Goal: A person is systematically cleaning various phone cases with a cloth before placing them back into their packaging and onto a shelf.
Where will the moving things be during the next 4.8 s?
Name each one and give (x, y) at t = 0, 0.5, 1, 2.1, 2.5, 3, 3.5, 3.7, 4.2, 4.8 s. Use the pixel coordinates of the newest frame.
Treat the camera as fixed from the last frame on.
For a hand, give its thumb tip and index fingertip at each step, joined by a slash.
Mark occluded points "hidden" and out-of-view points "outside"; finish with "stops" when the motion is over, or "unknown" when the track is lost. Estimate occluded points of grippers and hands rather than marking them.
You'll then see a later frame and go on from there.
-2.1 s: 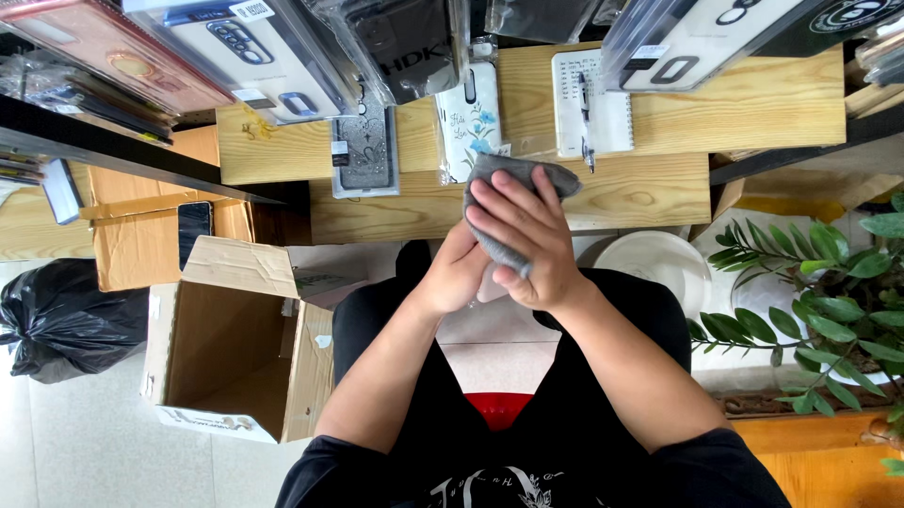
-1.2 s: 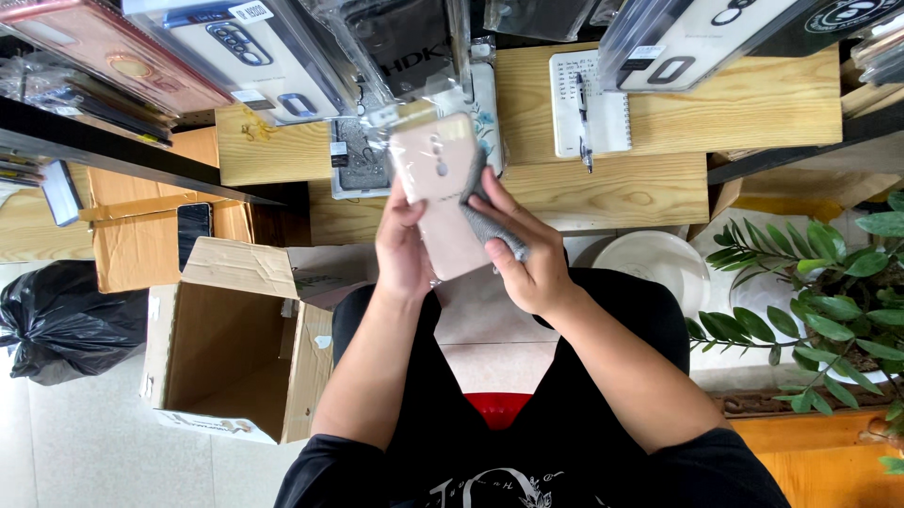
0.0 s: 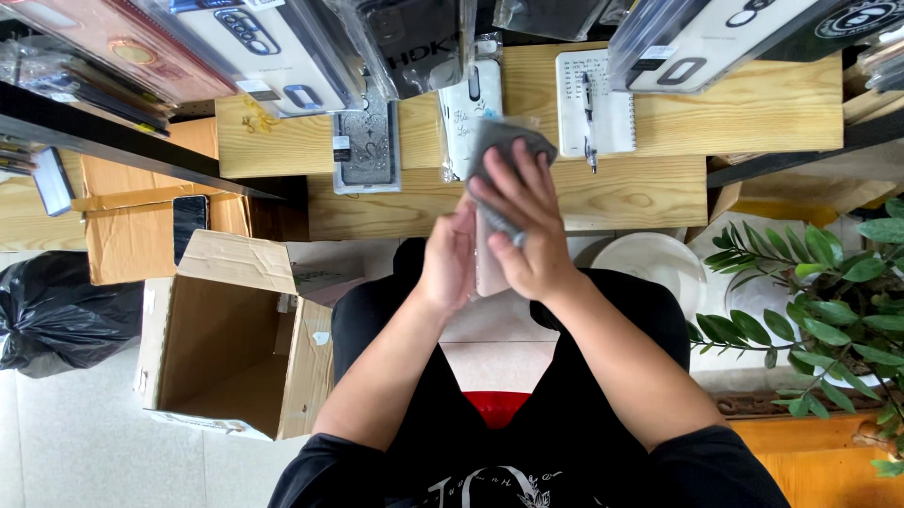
gray cleaning cloth: (506, 172) (452, 248) (452, 298) hidden hidden hidden hidden hidden (448, 266) (444, 274)
pink phone case in plastic sleeve: (489, 233) (434, 177) (454, 191) (503, 187) (463, 225) (473, 203) (498, 198) (517, 206) (436, 199) (368, 141)
left hand: (464, 204)/(495, 170) (393, 166)/(446, 149) (421, 182)/(449, 154) (490, 219)/(496, 181) (448, 209)/(460, 183) (456, 190)/(474, 181) (480, 197)/(480, 191) (503, 217)/(502, 209) (432, 192)/(422, 179) (343, 130)/(318, 112)
right hand: (496, 235)/(475, 177) (452, 317)/(424, 286) (446, 263)/(463, 268) (448, 279)/(451, 279) (452, 281)/(451, 285) (439, 278)/(453, 282) (445, 278)/(458, 281) (441, 271)/(456, 279) (436, 272)/(466, 283) (434, 285)/(463, 289)

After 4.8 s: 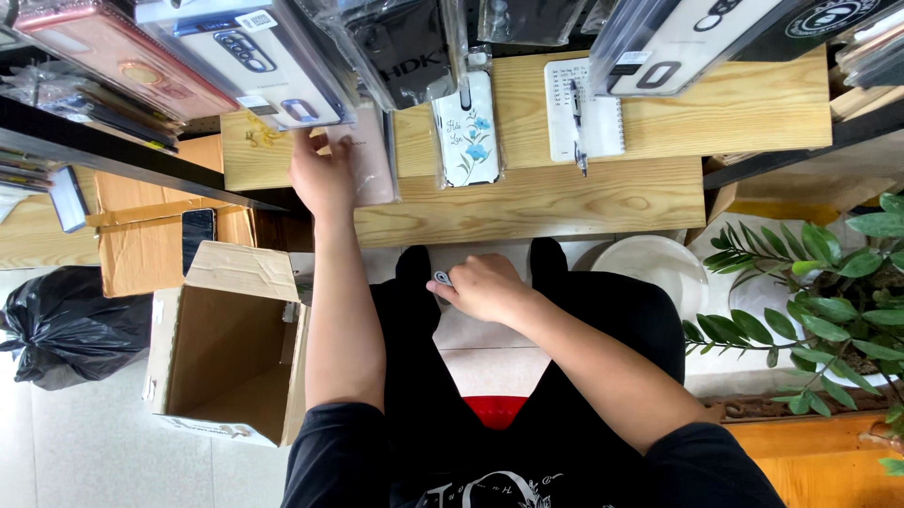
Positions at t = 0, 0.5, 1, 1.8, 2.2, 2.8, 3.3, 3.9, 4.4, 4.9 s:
gray cleaning cloth: (442, 278) (440, 280) (459, 267) (478, 200) (504, 184) (545, 170) (550, 167) (545, 162) (548, 146) (506, 160)
blue-flower white phone case in plastic sleeve: (466, 130) (466, 130) (466, 130) (466, 130) (466, 130) (456, 132) (497, 160) (492, 184) (467, 185) (456, 221)
left hand: (344, 142)/(319, 126) (389, 164)/(347, 125) (396, 149)/(365, 122) (469, 195)/(449, 178) (442, 158)/(428, 157) (466, 173)/(440, 163) (486, 193)/(469, 152) (510, 224)/(502, 159) (481, 196)/(483, 157) (481, 223)/(498, 179)
right hand: (432, 288)/(462, 293) (431, 289)/(459, 295) (447, 241)/(471, 270) (516, 217)/(501, 200) (500, 178)/(501, 167) (534, 151)/(542, 144) (538, 149)/(542, 153) (528, 162)/(527, 174) (543, 177)/(541, 181) (475, 229)/(469, 184)

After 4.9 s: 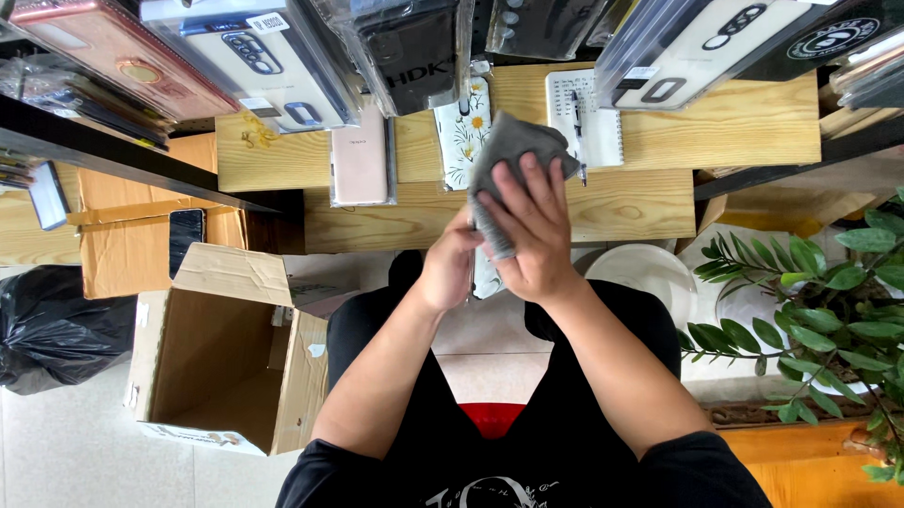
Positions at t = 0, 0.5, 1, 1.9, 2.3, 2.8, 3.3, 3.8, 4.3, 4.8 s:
gray cleaning cloth: (516, 172) (468, 215) (450, 263) (581, 150) (513, 169) (484, 214) (505, 208) (502, 199) (467, 217) (442, 248)
blue-flower white phone case in plastic sleeve: (486, 240) (460, 194) (432, 197) (478, 214) (482, 231) (440, 205) (433, 195) (477, 244) (451, 202) (409, 190)
left hand: (487, 233)/(504, 189) (410, 192)/(449, 146) (396, 176)/(411, 127) (443, 196)/(461, 150) (464, 220)/(478, 167) (406, 213)/(405, 161) (401, 202)/(397, 151) (474, 227)/(500, 208) (418, 197)/(451, 157) (380, 186)/(389, 131)
right hand: (483, 240)/(478, 194) (450, 270)/(428, 241) (450, 322)/(422, 285) (568, 184)/(592, 148) (516, 218)/(525, 170) (483, 237)/(478, 216) (510, 203)/(501, 201) (467, 263)/(478, 200) (441, 277)/(438, 228) (441, 297)/(415, 262)

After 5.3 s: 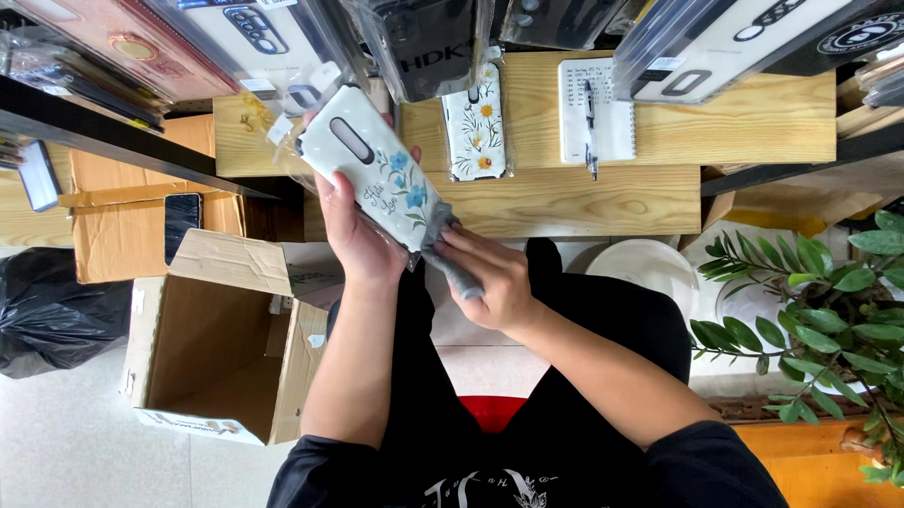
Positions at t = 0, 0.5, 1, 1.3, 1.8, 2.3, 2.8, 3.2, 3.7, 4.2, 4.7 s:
gray cleaning cloth: (446, 251) (526, 178) (514, 189) (513, 194) (485, 209) (455, 259) (436, 297) (478, 292) (505, 185) (446, 234) (467, 254)
blue-flower white phone case in plastic sleeve: (374, 169) (454, 205) (475, 245) (473, 244) (463, 256) (448, 220) (440, 210) (426, 211) (476, 236) (421, 193) (345, 190)
left hand: (332, 167)/(311, 116) (409, 172)/(445, 129) (473, 190)/(503, 158) (468, 188)/(493, 161) (469, 188)/(485, 160) (452, 179)/(461, 155) (434, 168)/(445, 153) (403, 152)/(447, 154) (460, 194)/(500, 169) (359, 176)/(425, 128) (269, 212)/(273, 134)
right hand: (450, 269)/(433, 248) (531, 201)/(519, 174) (508, 215)/(506, 171) (513, 209)/(512, 167) (477, 241)/(465, 208) (453, 290)/(429, 259) (443, 335)/(407, 306) (489, 288)/(473, 264) (496, 242)/(488, 181) (432, 307)/(411, 257) (498, 222)/(492, 248)

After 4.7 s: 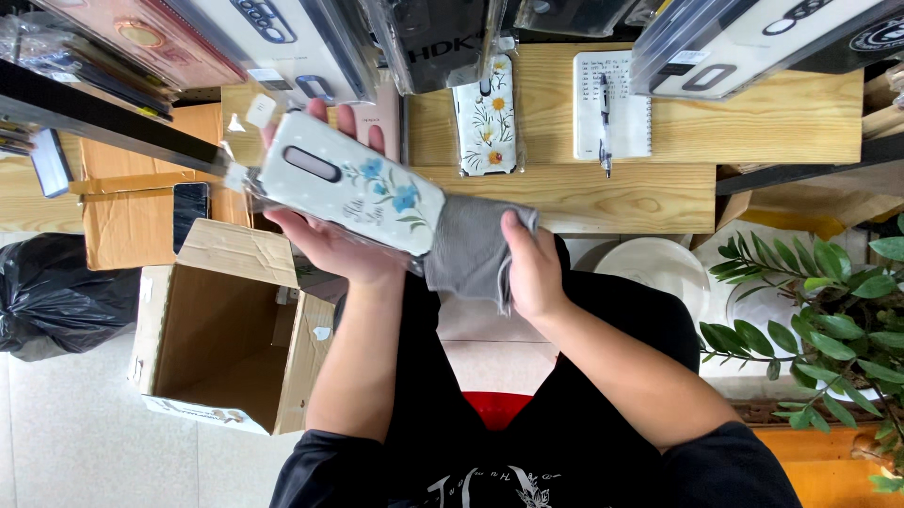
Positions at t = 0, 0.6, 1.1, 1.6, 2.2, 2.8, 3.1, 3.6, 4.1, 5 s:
gray cleaning cloth: (475, 251) (537, 196) (502, 222) (556, 172) (512, 188) (533, 185) (576, 165) (518, 196) (544, 189) (506, 204)
blue-flower white phone case in plastic sleeve: (352, 185) (437, 184) (427, 181) (465, 176) (479, 206) (498, 220) (499, 220) (506, 220) (514, 219) (432, 172)
left hand: (274, 207)/(279, 126) (467, 192)/(433, 151) (451, 182)/(431, 145) (476, 196)/(472, 171) (497, 206)/(497, 204) (511, 216)/(506, 228) (506, 204)/(494, 219) (499, 231)/(506, 230) (512, 220)/(524, 197) (405, 154)/(397, 152)
right hand: (507, 220)/(500, 246) (568, 175)/(544, 166) (526, 190)/(507, 190) (555, 205)/(541, 180) (496, 249)/(488, 190) (526, 210)/(512, 173) (594, 160)/(572, 179) (488, 246)/(474, 202) (559, 170)/(531, 179) (509, 203)/(498, 189)

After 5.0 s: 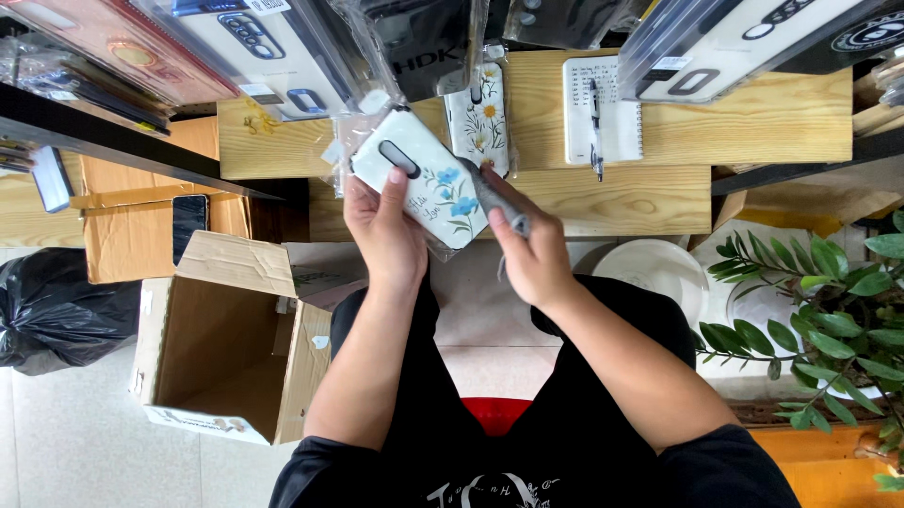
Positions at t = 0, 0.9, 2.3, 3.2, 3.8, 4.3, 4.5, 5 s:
gray cleaning cloth: (497, 209) (536, 213) (508, 193) (449, 263) (519, 178) (572, 164) (579, 157) (463, 264)
blue-flower white phone case in plastic sleeve: (422, 179) (473, 206) (484, 242) (447, 186) (492, 256) (522, 249) (498, 222) (375, 189)
left hand: (395, 163)/(388, 161) (474, 189)/(467, 170) (464, 221)/(506, 195) (396, 183)/(459, 161) (478, 225)/(514, 202) (521, 280)/(536, 182) (487, 258)/(496, 163) (375, 230)/(335, 164)
right hand: (500, 208)/(489, 195) (515, 169)/(501, 179) (478, 257)/(462, 195) (441, 329)/(421, 269) (492, 244)/(479, 176) (589, 158)/(568, 137) (601, 156)/(588, 141) (471, 278)/(454, 229)

